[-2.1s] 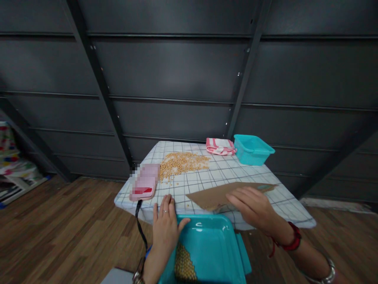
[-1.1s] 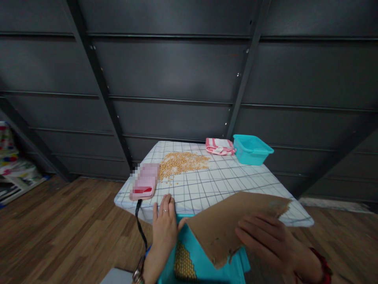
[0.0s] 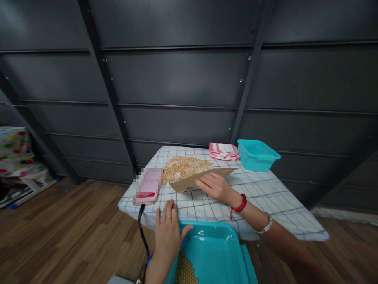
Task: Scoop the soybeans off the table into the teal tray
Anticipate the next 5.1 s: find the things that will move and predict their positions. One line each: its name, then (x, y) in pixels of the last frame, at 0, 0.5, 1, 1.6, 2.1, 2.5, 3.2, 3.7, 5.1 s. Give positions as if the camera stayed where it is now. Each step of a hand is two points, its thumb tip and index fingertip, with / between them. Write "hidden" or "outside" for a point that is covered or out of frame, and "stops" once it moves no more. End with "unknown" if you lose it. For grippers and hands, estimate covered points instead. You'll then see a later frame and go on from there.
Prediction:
brown cardboard sheet: (200, 178) (204, 175) (215, 171) (218, 171) (219, 170) stops
right hand: (201, 184)/(195, 183) (206, 179)/(197, 177) (218, 172)/(207, 171) (222, 173)/(210, 170) (223, 172)/(211, 170) (223, 173)/(211, 171) (222, 175)/(210, 172) (224, 177)/(211, 173) (227, 174)/(214, 170)

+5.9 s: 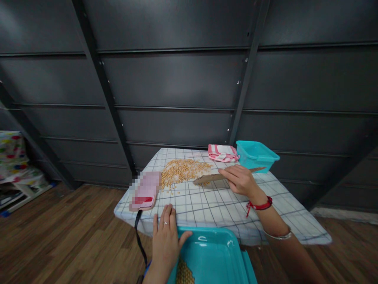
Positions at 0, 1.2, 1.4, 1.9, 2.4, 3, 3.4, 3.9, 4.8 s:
brown cardboard sheet: (224, 176) (224, 174) (225, 176) (226, 172) (226, 183) (227, 191) (227, 200) (234, 235) (247, 211)
left hand: (191, 232)/(175, 210) (189, 232)/(173, 210) (189, 231)/(173, 210) (190, 231)/(173, 210) (190, 231)/(174, 209) (190, 232)/(174, 210) (190, 232)/(174, 210) (182, 226)/(174, 210) (191, 232)/(174, 209)
right hand: (230, 176)/(218, 173) (231, 175)/(218, 172) (231, 176)/(218, 173) (231, 173)/(219, 169) (230, 185)/(217, 181) (230, 196)/(217, 194) (230, 207)/(218, 205) (251, 257)/(229, 243) (250, 215)/(233, 210)

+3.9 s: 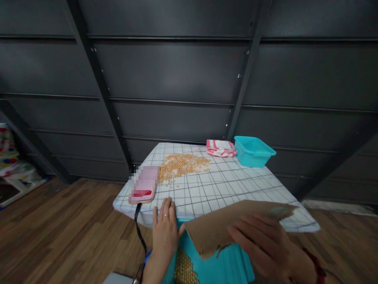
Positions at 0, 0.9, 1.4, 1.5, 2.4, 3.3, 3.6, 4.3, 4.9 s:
brown cardboard sheet: (235, 224) (247, 202) (245, 200) (245, 201) (245, 205) (191, 176) (192, 176) (188, 172) (188, 174)
pile of soybeans: (182, 164) (182, 164) (182, 164) (182, 164) (182, 164) (182, 164) (182, 164) (182, 164) (172, 162)
left hand: (182, 217)/(174, 202) (191, 223)/(174, 202) (191, 222)/(174, 201) (191, 222)/(174, 201) (191, 222)/(175, 202) (192, 223)/(174, 202) (192, 222)/(174, 202) (189, 223)/(172, 202) (188, 223)/(172, 202)
right hand: (251, 243)/(230, 232) (250, 206)/(234, 201) (242, 202)/(225, 194) (242, 204)/(225, 197) (248, 210)/(229, 201) (193, 183)/(187, 182) (192, 185)/(186, 183) (185, 182)/(180, 181) (187, 184)/(181, 183)

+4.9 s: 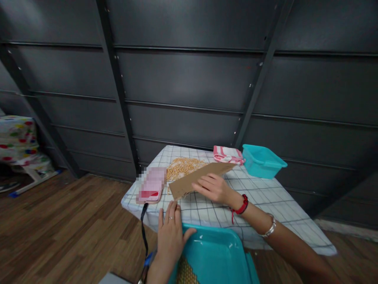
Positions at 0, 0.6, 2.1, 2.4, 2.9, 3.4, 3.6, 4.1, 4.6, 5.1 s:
brown cardboard sheet: (200, 178) (196, 176) (191, 172) (192, 170) (190, 170) (191, 167) (197, 168) (201, 169) (222, 162) (206, 172)
pile of soybeans: (184, 166) (181, 165) (177, 161) (176, 161) (176, 160) (175, 162) (174, 164) (177, 165) (183, 168) (183, 168)
right hand: (198, 188)/(192, 186) (193, 189)/(188, 187) (175, 197)/(176, 195) (177, 197)/(179, 196) (174, 197)/(177, 196) (177, 195)/(180, 193) (182, 196)/(184, 193) (188, 195)/(187, 192) (210, 177)/(203, 174) (201, 177)/(192, 177)

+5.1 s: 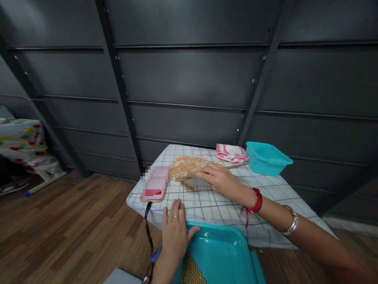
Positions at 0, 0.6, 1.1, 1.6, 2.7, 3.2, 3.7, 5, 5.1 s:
brown cardboard sheet: (209, 171) (210, 172) (207, 176) (205, 180) (209, 176) (210, 176) (203, 179) (219, 184) (221, 180)
right hand: (204, 176)/(195, 176) (209, 176)/(198, 176) (208, 181)/(196, 181) (212, 180)/(199, 182) (206, 171)/(197, 171) (210, 175)/(199, 174) (204, 190)/(196, 189) (224, 187)/(211, 186) (226, 185)/(213, 183)

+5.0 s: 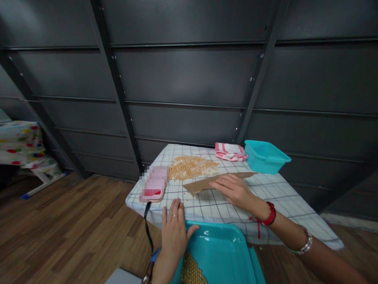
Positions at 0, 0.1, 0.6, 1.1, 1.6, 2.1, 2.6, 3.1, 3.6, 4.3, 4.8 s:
brown cardboard sheet: (216, 182) (218, 178) (214, 186) (217, 188) (224, 192) (225, 194) (229, 176) (230, 181) (255, 181) (224, 184) (256, 184)
right hand: (221, 186)/(209, 184) (224, 184)/(211, 182) (226, 190)/(212, 191) (232, 196)/(219, 196) (233, 211)/(224, 210) (235, 223)/(221, 217) (238, 179)/(223, 177) (235, 184)/(222, 182) (250, 184)/(236, 179) (219, 185)/(207, 180) (242, 180)/(231, 174)

